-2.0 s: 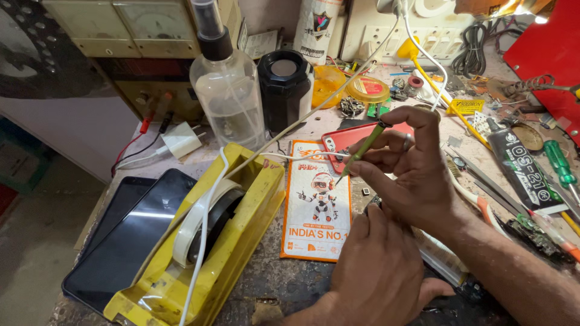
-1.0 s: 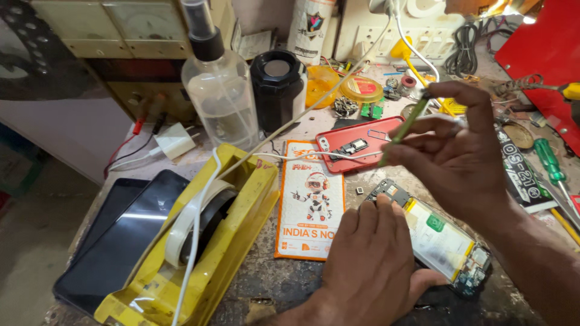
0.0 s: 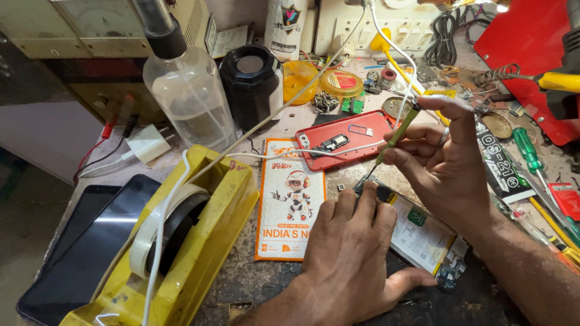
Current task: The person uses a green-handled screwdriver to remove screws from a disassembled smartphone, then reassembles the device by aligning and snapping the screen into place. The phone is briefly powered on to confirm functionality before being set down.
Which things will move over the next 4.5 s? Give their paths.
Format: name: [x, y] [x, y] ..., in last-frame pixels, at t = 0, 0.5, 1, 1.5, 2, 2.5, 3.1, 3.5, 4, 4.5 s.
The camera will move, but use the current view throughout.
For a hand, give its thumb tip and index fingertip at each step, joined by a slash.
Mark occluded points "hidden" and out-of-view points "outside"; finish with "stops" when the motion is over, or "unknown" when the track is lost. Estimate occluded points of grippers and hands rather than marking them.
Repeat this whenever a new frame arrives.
green-handled precision screwdriver: [395, 139] [396, 137] [396, 137] [396, 137] [395, 137] [392, 148] [388, 148] [389, 145] stops
left hand: [431, 289]/[379, 205] [428, 288]/[379, 206] [427, 288]/[378, 206] [426, 288]/[380, 204] [426, 286]/[380, 202] [429, 286]/[377, 202] [428, 288]/[380, 207] [434, 290]/[381, 203] [439, 291]/[392, 197] [436, 297]/[398, 193]
right hand: [389, 154]/[419, 108] [390, 152]/[421, 106] [390, 153]/[420, 106] [389, 152]/[419, 104] [387, 154]/[416, 107] [384, 158]/[416, 120] [379, 157]/[408, 121] [386, 156]/[406, 113] [382, 160]/[418, 118] [386, 160]/[414, 121]

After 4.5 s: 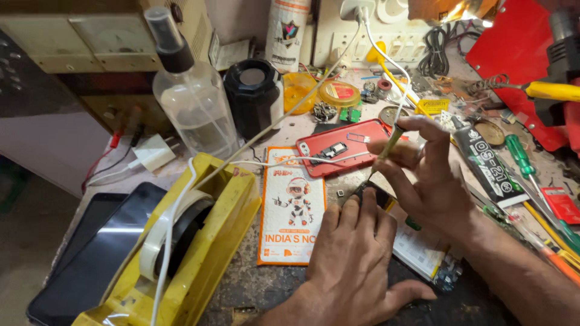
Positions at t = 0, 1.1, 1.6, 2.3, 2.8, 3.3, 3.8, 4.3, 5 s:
green-handled precision screwdriver: [386, 150] [385, 154] [380, 156] [330, 156] [332, 158] [383, 149] [374, 152] stops
left hand: [432, 295]/[394, 195] [430, 302]/[371, 202] [434, 322]/[367, 212] [432, 320]/[365, 223] [433, 311]/[369, 223] [422, 308]/[370, 219] [426, 312]/[371, 222] stops
right hand: [381, 163]/[406, 126] [379, 168]/[403, 131] [372, 173]/[398, 132] [322, 173]/[344, 123] [327, 174]/[347, 123] [374, 161]/[403, 111] [366, 167]/[393, 118] stops

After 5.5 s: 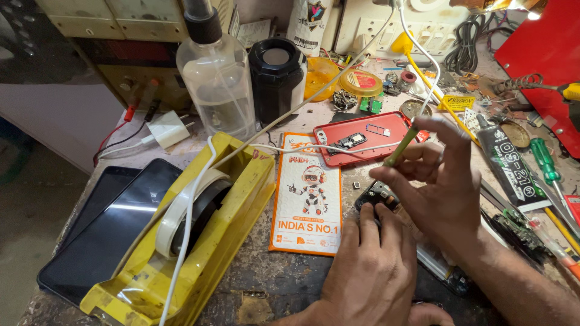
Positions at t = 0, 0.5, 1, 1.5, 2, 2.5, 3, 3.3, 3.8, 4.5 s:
green-handled precision screwdriver: [397, 154] [399, 162] [394, 164] [384, 167] [340, 155] [337, 159] [392, 154] [386, 159] [387, 158] [373, 180]
left hand: [440, 312]/[395, 218] [445, 320]/[392, 221] [447, 324]/[392, 220] [443, 320]/[388, 216] [442, 317]/[379, 254] [443, 321]/[383, 272] [442, 319]/[383, 228] stops
right hand: [379, 173]/[420, 125] [394, 165]/[428, 139] [387, 174]/[420, 143] [379, 185]/[412, 146] [337, 177]/[357, 126] [335, 177]/[353, 127] [386, 166]/[416, 111] [381, 170]/[407, 120] [383, 169]/[409, 119] [364, 194]/[393, 157]

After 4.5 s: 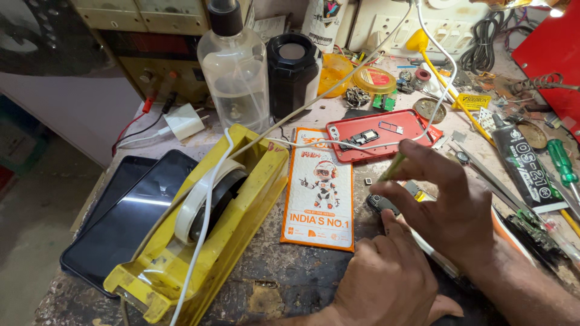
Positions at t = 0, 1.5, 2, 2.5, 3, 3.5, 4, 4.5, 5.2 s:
green-handled precision screwdriver: [389, 172] [400, 167] [391, 175] [378, 146] [353, 148] [385, 141] [464, 157] [471, 165] [485, 169]
left hand: [452, 315]/[397, 225] [452, 311]/[399, 225] [451, 309]/[395, 230] [446, 313]/[401, 220] [447, 307]/[399, 225] [452, 308]/[401, 225] [435, 215]/[406, 186] [421, 208]/[410, 202] [425, 207]/[414, 202]
right hand: [379, 187]/[411, 149] [395, 181]/[427, 144] [389, 189]/[415, 155] [370, 159]/[404, 110] [347, 163]/[372, 113] [378, 156]/[411, 102] [456, 169]/[510, 112] [452, 178]/[532, 119] [464, 181]/[559, 133]

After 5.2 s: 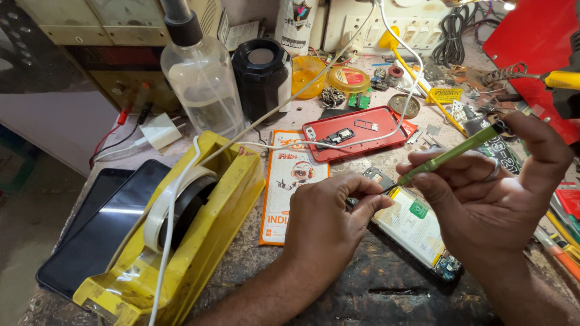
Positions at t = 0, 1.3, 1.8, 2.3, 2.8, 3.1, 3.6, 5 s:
green-handled precision screwdriver: [440, 160] [393, 173] [389, 182] [395, 183] [388, 182] [388, 184] [446, 147] [461, 158]
left hand: [388, 201]/[379, 197] [331, 177]/[346, 159] [317, 162]/[326, 150] [307, 213]/[308, 214] [308, 218]/[308, 214] [343, 193]/[337, 191] [374, 194]/[374, 179] [396, 202]/[383, 153]
right hand: [424, 173]/[500, 121] [386, 195]/[414, 146] [379, 201]/[412, 148] [382, 198]/[419, 163] [383, 202]/[409, 167] [379, 201]/[408, 166] [430, 155]/[497, 106] [443, 166]/[533, 120]

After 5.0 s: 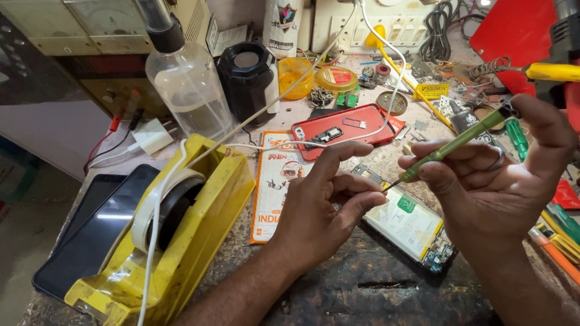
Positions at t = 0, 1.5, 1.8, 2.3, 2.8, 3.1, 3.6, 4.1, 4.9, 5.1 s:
green-handled precision screwdriver: [441, 153] [403, 164] [399, 162] [386, 170] [390, 168] [382, 174] [346, 176] [353, 172] [418, 145] [417, 145]
left hand: [381, 198]/[366, 150] [285, 182]/[299, 171] [331, 204]/[328, 190] [328, 200]/[327, 197] [316, 198]/[326, 183] [305, 175]/[319, 150] [292, 145]/[299, 132] [294, 146]/[302, 131] [364, 216]/[371, 191] [369, 213]/[373, 190]
right hand: [425, 161]/[507, 113] [390, 171]/[431, 143] [385, 173]/[426, 140] [374, 186]/[407, 146] [376, 183]/[412, 140] [375, 189]/[401, 150] [343, 193]/[365, 152] [348, 188]/[375, 142] [406, 158]/[451, 110] [405, 158]/[448, 111]

